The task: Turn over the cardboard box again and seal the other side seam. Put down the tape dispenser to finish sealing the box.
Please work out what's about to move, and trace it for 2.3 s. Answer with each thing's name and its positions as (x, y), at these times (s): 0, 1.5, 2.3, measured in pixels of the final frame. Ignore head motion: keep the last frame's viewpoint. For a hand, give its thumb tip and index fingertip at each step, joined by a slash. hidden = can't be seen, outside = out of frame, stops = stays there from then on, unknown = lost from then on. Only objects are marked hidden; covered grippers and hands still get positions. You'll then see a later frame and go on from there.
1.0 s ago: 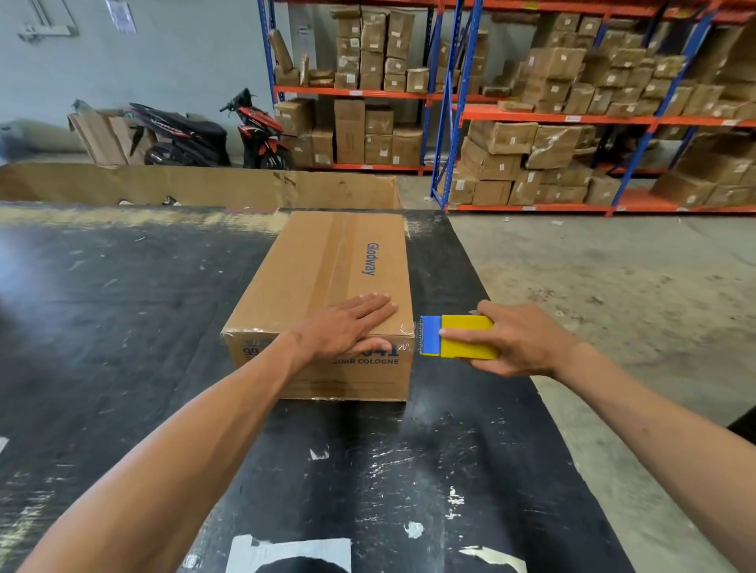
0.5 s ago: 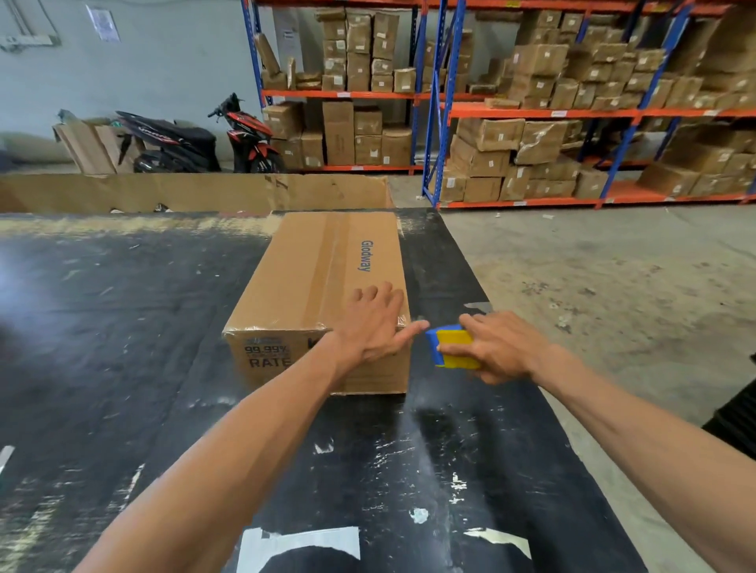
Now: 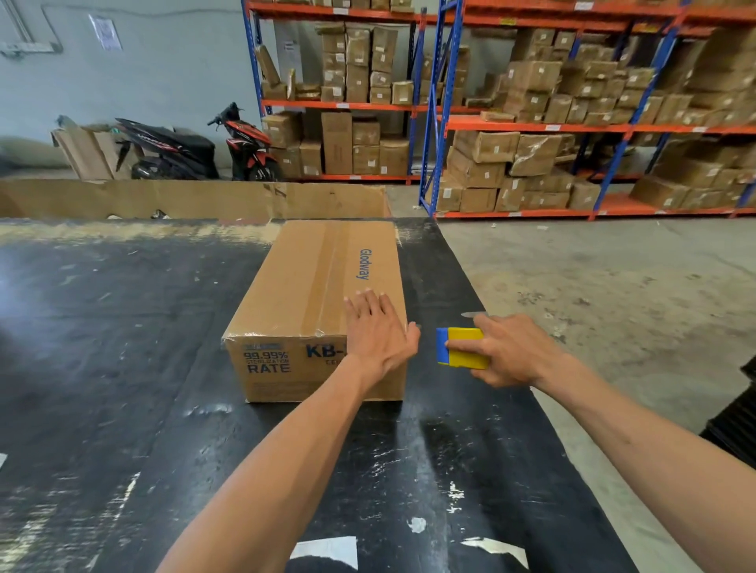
brown cardboard box: (321, 307) (350, 312) (353, 310)
yellow and blue tape dispenser: (464, 347) (415, 413) (385, 428)
left hand: (413, 321)/(378, 292) (361, 342)/(372, 303) (358, 337)/(371, 301)
right hand: (481, 376)/(463, 355) (402, 394)/(403, 373) (384, 404)/(391, 385)

